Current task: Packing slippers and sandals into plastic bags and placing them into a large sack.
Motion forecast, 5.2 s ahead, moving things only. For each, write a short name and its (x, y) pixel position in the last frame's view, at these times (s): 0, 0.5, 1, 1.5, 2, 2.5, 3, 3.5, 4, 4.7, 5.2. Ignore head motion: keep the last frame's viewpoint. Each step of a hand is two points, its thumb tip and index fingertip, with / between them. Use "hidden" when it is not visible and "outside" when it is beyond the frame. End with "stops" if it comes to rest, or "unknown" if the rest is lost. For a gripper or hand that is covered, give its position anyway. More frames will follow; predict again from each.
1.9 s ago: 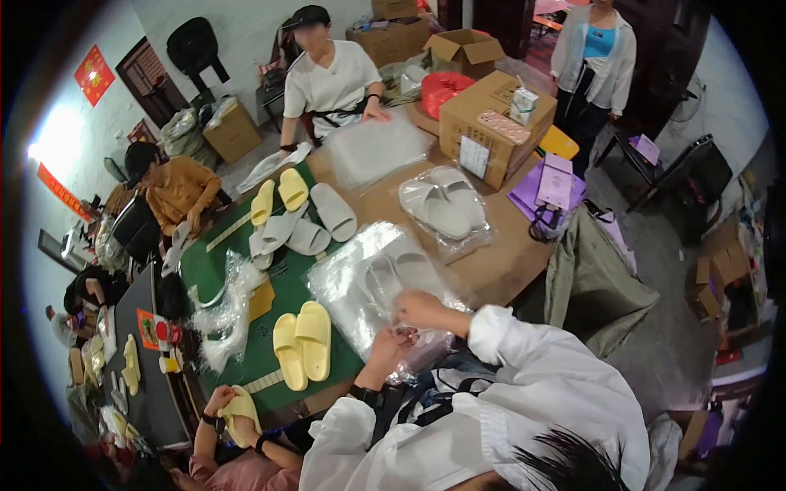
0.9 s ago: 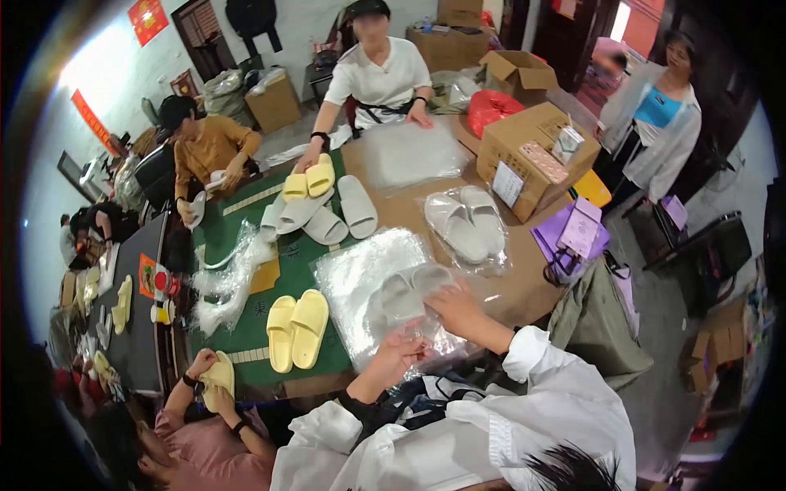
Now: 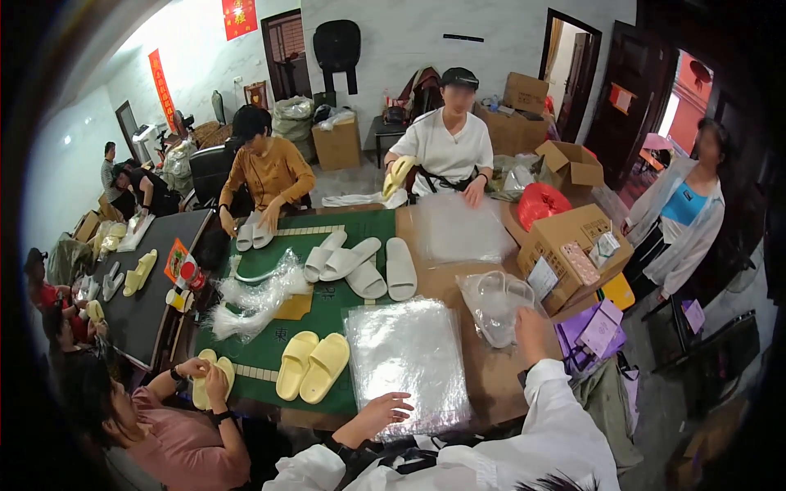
bagged pair of grey slippers: (501, 301) (497, 271) (534, 265) (513, 295) stops
pair of yellow slippers: (312, 366) (312, 366) (312, 366) (312, 366) (312, 366) (304, 365) (315, 355) (355, 331) (421, 369) stops
left hand: (398, 404)/(409, 398) (397, 403)/(407, 397) (388, 403)/(397, 398) (378, 407)/(386, 404) (334, 388)/(327, 381) (324, 357)/(324, 349) (327, 354)/(328, 353) (351, 328)/(352, 329) (426, 365)/(423, 363) (385, 428)/(392, 419) (389, 432)/(399, 421)
right hand: (520, 318)/(519, 311) (547, 260)/(546, 256) (538, 303)/(537, 298) (521, 318)/(518, 316) (519, 341)/(526, 332) (422, 408)/(424, 389) (440, 421)/(446, 408) (426, 411)/(431, 396) (452, 396)/(452, 389) (456, 384)/(460, 379) (403, 380)/(406, 373)

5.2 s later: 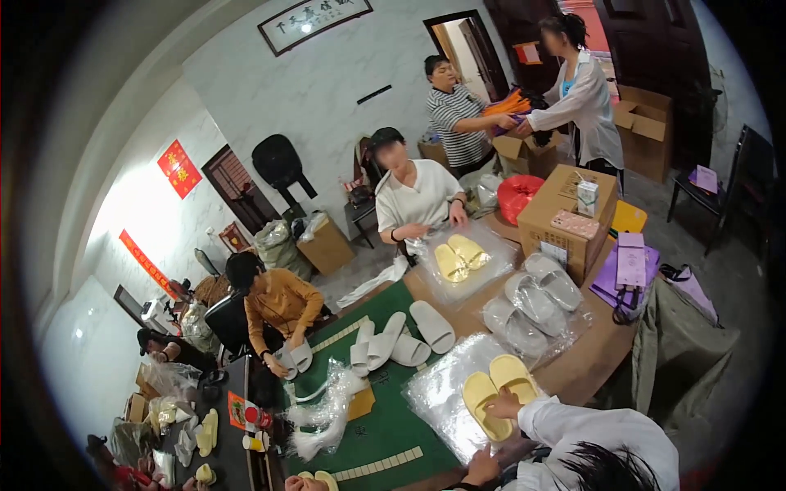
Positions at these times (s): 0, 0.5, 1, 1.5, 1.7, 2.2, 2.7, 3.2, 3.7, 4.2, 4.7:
pair of yellow slippers: (501, 394) (494, 404) (543, 420) (529, 422) (529, 424) (510, 393) (516, 386) (507, 388) (487, 391) (485, 393) (464, 418)
clear plastic bag: hidden hidden (477, 389) (470, 396) (476, 394) (490, 389) (495, 389) (491, 390) (485, 398) (487, 400) (475, 418)
left hand: (500, 463)/(504, 449) (497, 458)/(494, 444) (489, 439)/(486, 427) (483, 422)/(482, 405) (477, 418)/(477, 407) (500, 420)/(509, 409) (487, 413)/(496, 402) (492, 418)/(504, 405) (466, 412)/(438, 402) (475, 439)/(473, 426) (484, 440)/(486, 434)
right hand: (487, 413)/(487, 406) (499, 408)/(494, 401) (541, 420)/(532, 418) (527, 425)/(524, 419) (524, 428)/(525, 424) (509, 415)/(514, 407) (515, 406)/(520, 399) (509, 408)/(513, 401) (494, 409)/(496, 397) (484, 403)/(489, 392) (475, 411)/(473, 396)

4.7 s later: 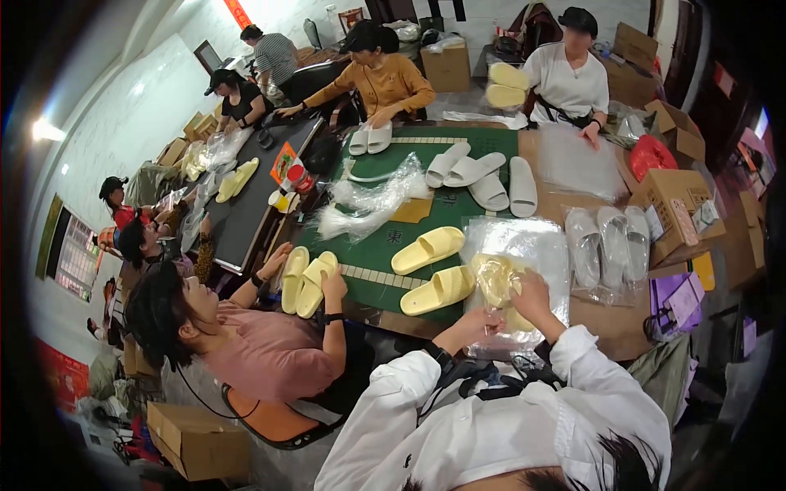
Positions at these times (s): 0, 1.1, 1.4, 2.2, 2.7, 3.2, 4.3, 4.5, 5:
pair of yellow slippers: (504, 286) (522, 269) (530, 271) (633, 222) (625, 217) stops
pair of yellow slippers: (434, 270) (434, 270) (434, 270) (434, 270) (434, 270) (434, 271) (433, 262) (443, 247) (504, 276)
clear plastic bag: (506, 295) (521, 278) (529, 280) (631, 234) (625, 230) stops
left hand: (501, 320)/(505, 317) (504, 291)/(511, 287) (513, 313)/(518, 313) (480, 330)/(484, 331) (450, 316)/(445, 307) (447, 288)/(424, 274) (434, 263)/(434, 257) (432, 240)/(447, 239) (507, 274)/(510, 272)
right hand: (513, 288)/(521, 273) (527, 289)/(525, 276) (552, 267)/(551, 262) (638, 262)/(637, 253) (630, 285)/(637, 265) (529, 341)/(524, 325) (523, 363)/(525, 345) (523, 354)/(528, 337) (531, 348)/(536, 328)

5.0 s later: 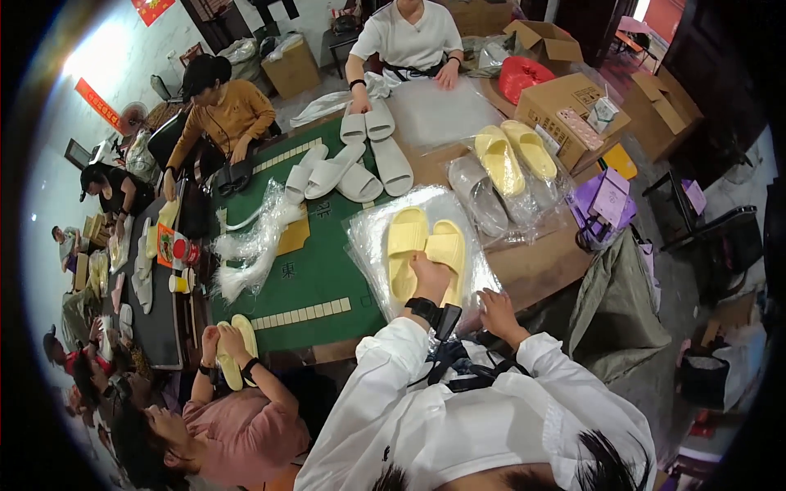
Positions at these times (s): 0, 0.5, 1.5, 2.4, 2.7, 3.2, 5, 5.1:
pair of yellow slippers: (426, 255) (451, 257) (475, 263) (471, 283) (461, 271) (462, 272) (430, 250) (431, 250)
clear plastic bag: (418, 258) (418, 258) (432, 255) (449, 261) (448, 263) (453, 270) (424, 270) (422, 272)
left hand: (429, 251)/(432, 248) (447, 334)/(451, 326) (437, 315)/(436, 296) (454, 313)/(468, 287) (448, 302)/(458, 283) (427, 281)/(421, 258) (443, 294)/(449, 276) (445, 294)/(451, 276)
right hand: (481, 314)/(479, 294) (457, 278)/(455, 265) (489, 267)/(481, 260) (477, 301)/(478, 286) (467, 294)/(469, 281) (464, 284)/(469, 277) (460, 281)/(445, 257) (460, 272)/(449, 259)

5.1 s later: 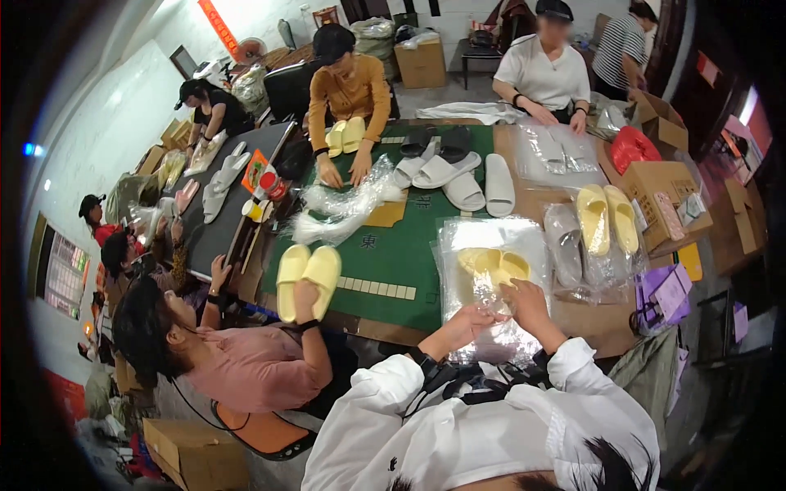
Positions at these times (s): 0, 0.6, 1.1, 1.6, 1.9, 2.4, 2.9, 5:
bagged pair of grey slippers: (603, 266) (603, 266) (603, 266) (603, 266) (603, 266) (603, 266) (603, 266) (607, 454)
bagged pair of grey slippers: (565, 245) (565, 245) (565, 245) (565, 245) (565, 245) (565, 245) (565, 245) (599, 451)
pair of yellow slippers: (607, 220) (607, 220) (607, 220) (607, 220) (607, 220) (607, 220) (607, 220) (635, 431)
pair of yellow slippers: (494, 273) (502, 261) (554, 306) (613, 386) (629, 424) (622, 468) (615, 428) hidden
pair of yellow slippers: (308, 282) (308, 282) (412, 255) (430, 234) (493, 235) (497, 263) stops
clear plastic bag: (609, 232) (609, 232) (609, 232) (609, 232) (609, 232) (609, 232) (609, 232) (631, 442)
clear plastic bag: (494, 286) (499, 279) (561, 312) (615, 394) (630, 432) (620, 476) (616, 433) hidden
large green woven sack: (657, 374) (657, 374) (657, 374) (657, 374) (657, 374) (657, 374) (658, 419) (637, 420)
left hand: (492, 318)/(502, 303) (464, 308)/(461, 292) (410, 272)/(413, 259) (424, 241)/(425, 227) (487, 231)/(487, 218) (571, 416)/(596, 398) (555, 430)/(554, 428) (560, 416)/(572, 410)
right hand: (511, 302)/(504, 286) (540, 273)/(538, 262) (594, 334)/(596, 324) (632, 420)/(638, 415) (631, 468)/(638, 466) outside (625, 454)/(627, 450) (630, 463)/(631, 457)

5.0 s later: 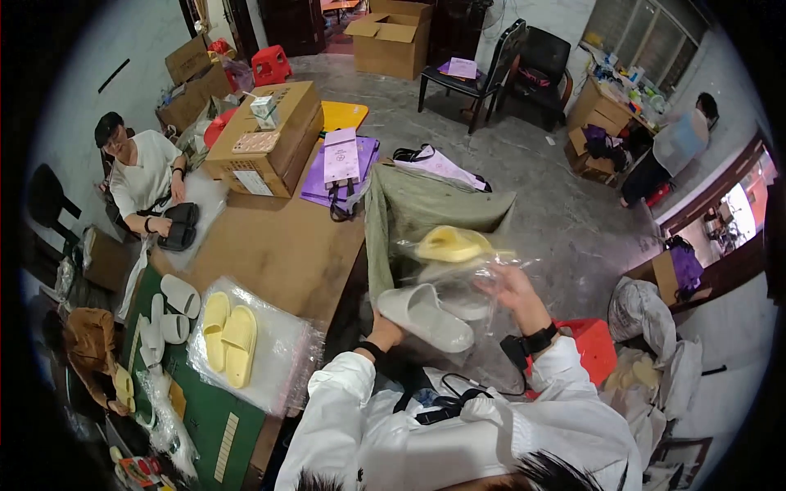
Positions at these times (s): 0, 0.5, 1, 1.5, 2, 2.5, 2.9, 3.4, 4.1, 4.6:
bagged pair of grey slippers: (464, 288) (457, 257) (448, 289) (432, 286) hidden hidden hidden hidden hidden hidden
bagged pair of grey slippers: (426, 319) (434, 286) (418, 299) (424, 297) (424, 297) hidden hidden hidden hidden hidden
pair of yellow slippers: (456, 245) (465, 229) (456, 253) (427, 264) (427, 264) hidden hidden hidden hidden hidden
pair of yellow slippers: (230, 338) (230, 338) (230, 338) (230, 338) (230, 338) (230, 338) (230, 338) (248, 333) (260, 332) (272, 313)
clear plastic bag: (469, 250) (469, 235) (456, 261) (427, 267) (427, 267) hidden hidden hidden hidden hidden
large green woven sack: (436, 245) (432, 241) (417, 240) (426, 246) (434, 250) (417, 225) stops
left hand: (411, 321)/(412, 304) (409, 333)/(413, 328) (410, 339)/(409, 336) (400, 334)/(403, 330) (406, 341)/(412, 320) (325, 377)/(312, 359) (305, 390)/(298, 378) (310, 391)/(308, 377) (302, 389)/(299, 381) (288, 382)/(276, 376)
right hand: (492, 259)/(487, 255) (488, 235)/(486, 234) (458, 267)/(457, 268) (426, 319)/(439, 322) (438, 316)/(452, 318) (339, 334)/(336, 327) (252, 351)/(236, 342) (249, 322)/(250, 319) (269, 348)/(258, 329) (281, 321)/(269, 309)

